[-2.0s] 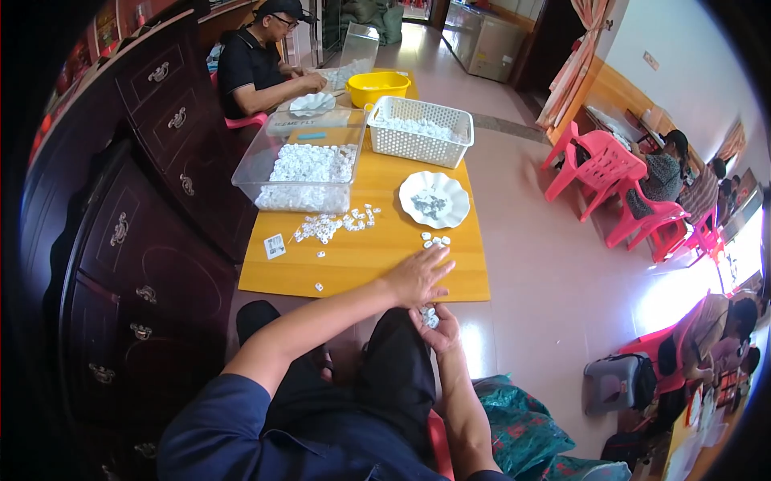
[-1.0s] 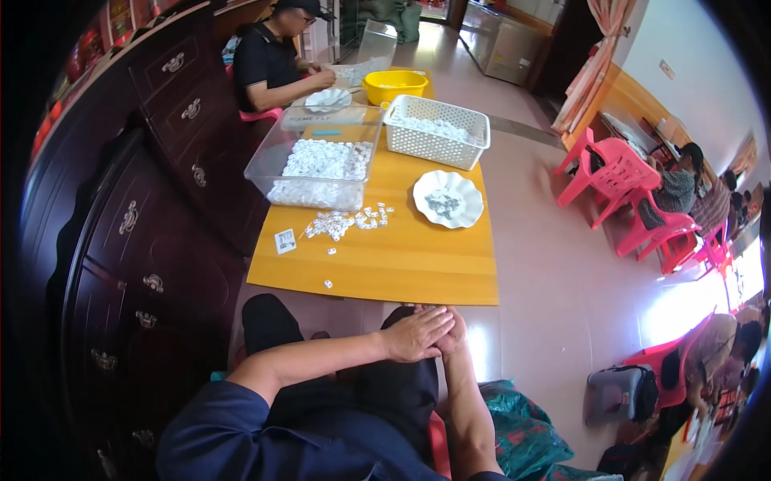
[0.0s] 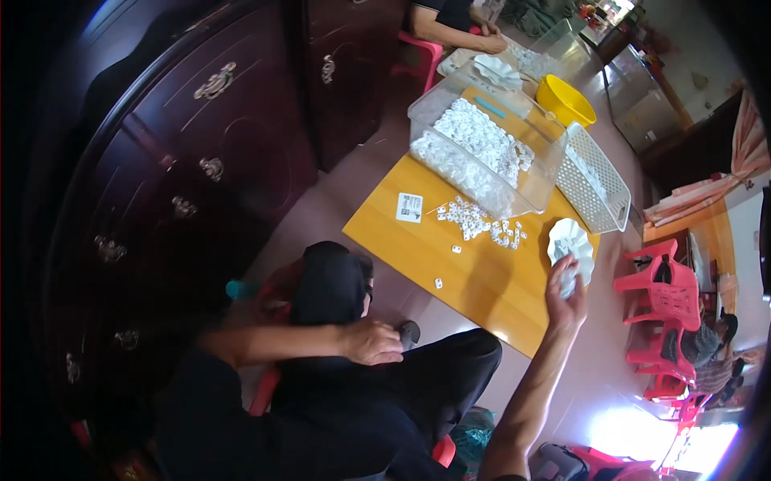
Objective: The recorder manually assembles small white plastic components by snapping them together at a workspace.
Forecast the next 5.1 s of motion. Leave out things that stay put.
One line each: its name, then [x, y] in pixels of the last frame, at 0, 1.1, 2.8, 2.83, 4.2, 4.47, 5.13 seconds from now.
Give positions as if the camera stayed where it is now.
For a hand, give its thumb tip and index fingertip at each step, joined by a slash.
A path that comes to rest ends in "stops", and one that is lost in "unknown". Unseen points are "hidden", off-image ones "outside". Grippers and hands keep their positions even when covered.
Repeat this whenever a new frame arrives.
left hand: [399, 362]/[398, 354] [329, 212]/[324, 198] [357, 203]/[352, 194] [355, 207]/[350, 201] [339, 243]/[336, 245] [319, 233]/[317, 235] [415, 242]/[413, 240]
right hand: [577, 272]/[577, 261] [512, 275]/[516, 266] [512, 283]/[524, 276] [515, 283]/[525, 277] [506, 276]/[510, 263] [501, 271]/[504, 257] [467, 260]/[473, 243]

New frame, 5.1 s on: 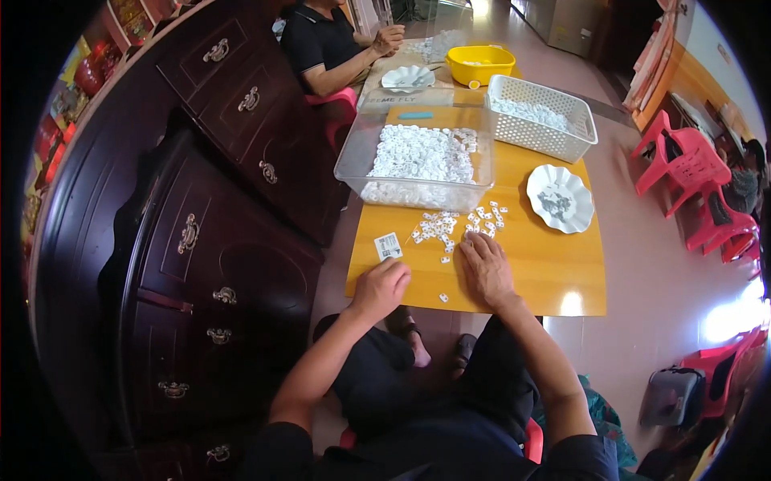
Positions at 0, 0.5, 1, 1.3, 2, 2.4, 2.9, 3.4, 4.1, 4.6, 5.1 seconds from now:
left hand: [408, 274]/[406, 274] [436, 288]/[434, 272] [453, 248]/[450, 246] [437, 216]/[439, 208] [402, 187]/[401, 179] [405, 202]/[406, 198] [396, 147]/[393, 133] [423, 141]/[421, 132] [446, 134]/[451, 136] [431, 141]/[435, 139] [452, 148]/[460, 140]
right hand: [468, 262]/[465, 244] [509, 268]/[508, 255] [474, 274]/[477, 270] [466, 261]/[466, 255] [445, 287]/[444, 280] [474, 255]/[475, 250] [496, 193]/[514, 175] [481, 183]/[490, 164] [484, 194]/[493, 166] [486, 196]/[496, 168] unknown

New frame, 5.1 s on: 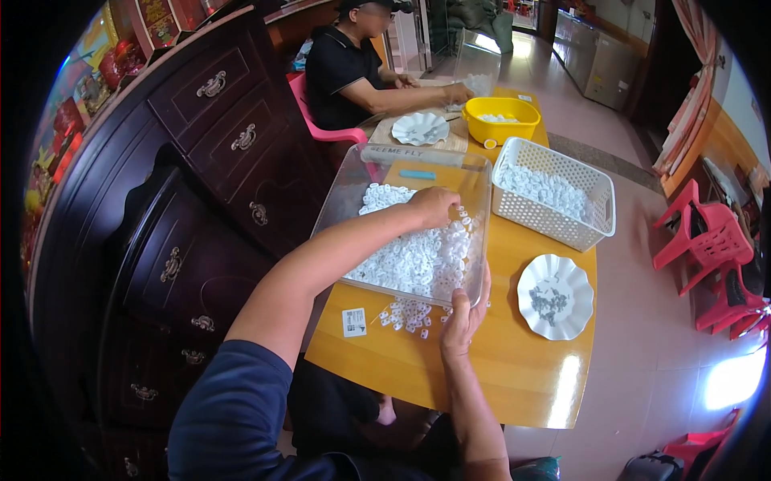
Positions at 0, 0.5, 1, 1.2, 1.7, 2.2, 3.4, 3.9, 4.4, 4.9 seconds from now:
handful of loose white plastic pieces: hidden hidden [455, 258] [456, 265] [456, 263] [462, 258] [403, 332] [437, 335] [422, 342] [422, 342]
left hand: [444, 217]/[455, 209] [455, 229]/[465, 222] [452, 282]/[468, 233] [448, 287]/[468, 246] [456, 281]/[464, 252] [459, 265]/[468, 249] [418, 321]/[411, 309] [443, 329]/[439, 318] [423, 316]/[426, 311] [409, 343]/[408, 338]

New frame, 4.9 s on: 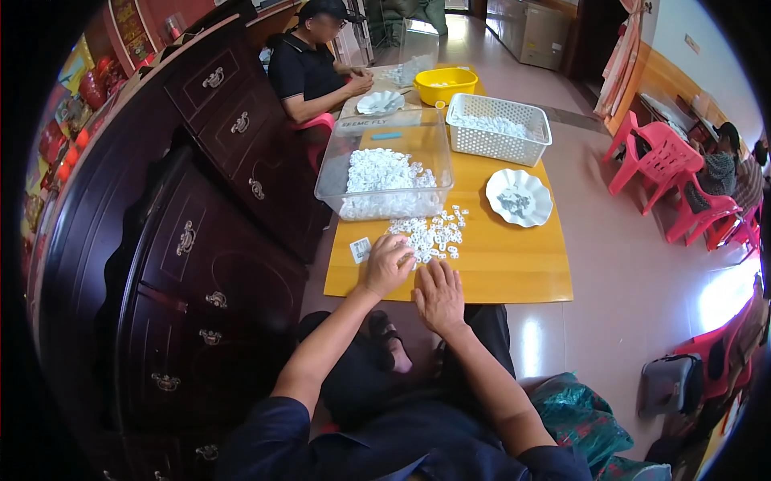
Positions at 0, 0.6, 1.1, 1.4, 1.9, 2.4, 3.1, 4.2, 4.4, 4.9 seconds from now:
small white plastic component: hidden hidden hidden hidden hidden hidden hidden [425, 309] [434, 325] [435, 336]
left hand: [412, 256]/[411, 251] [448, 248]/[450, 235] [466, 248]/[463, 230] [472, 278]/[472, 258] [452, 307]/[452, 295] [451, 305]/[448, 303] [423, 322]/[423, 321] [420, 316]/[421, 315] [431, 324]/[430, 325] [432, 336]/[432, 334]
right hand: [417, 291]/[424, 268] [435, 323]/[433, 310] [438, 328]/[436, 318] [446, 326]/[444, 319] [463, 266]/[464, 261] [455, 256]/[458, 254] [454, 256]/[459, 258] [432, 308]/[428, 310] [437, 326]/[431, 328] [438, 335]/[434, 339]

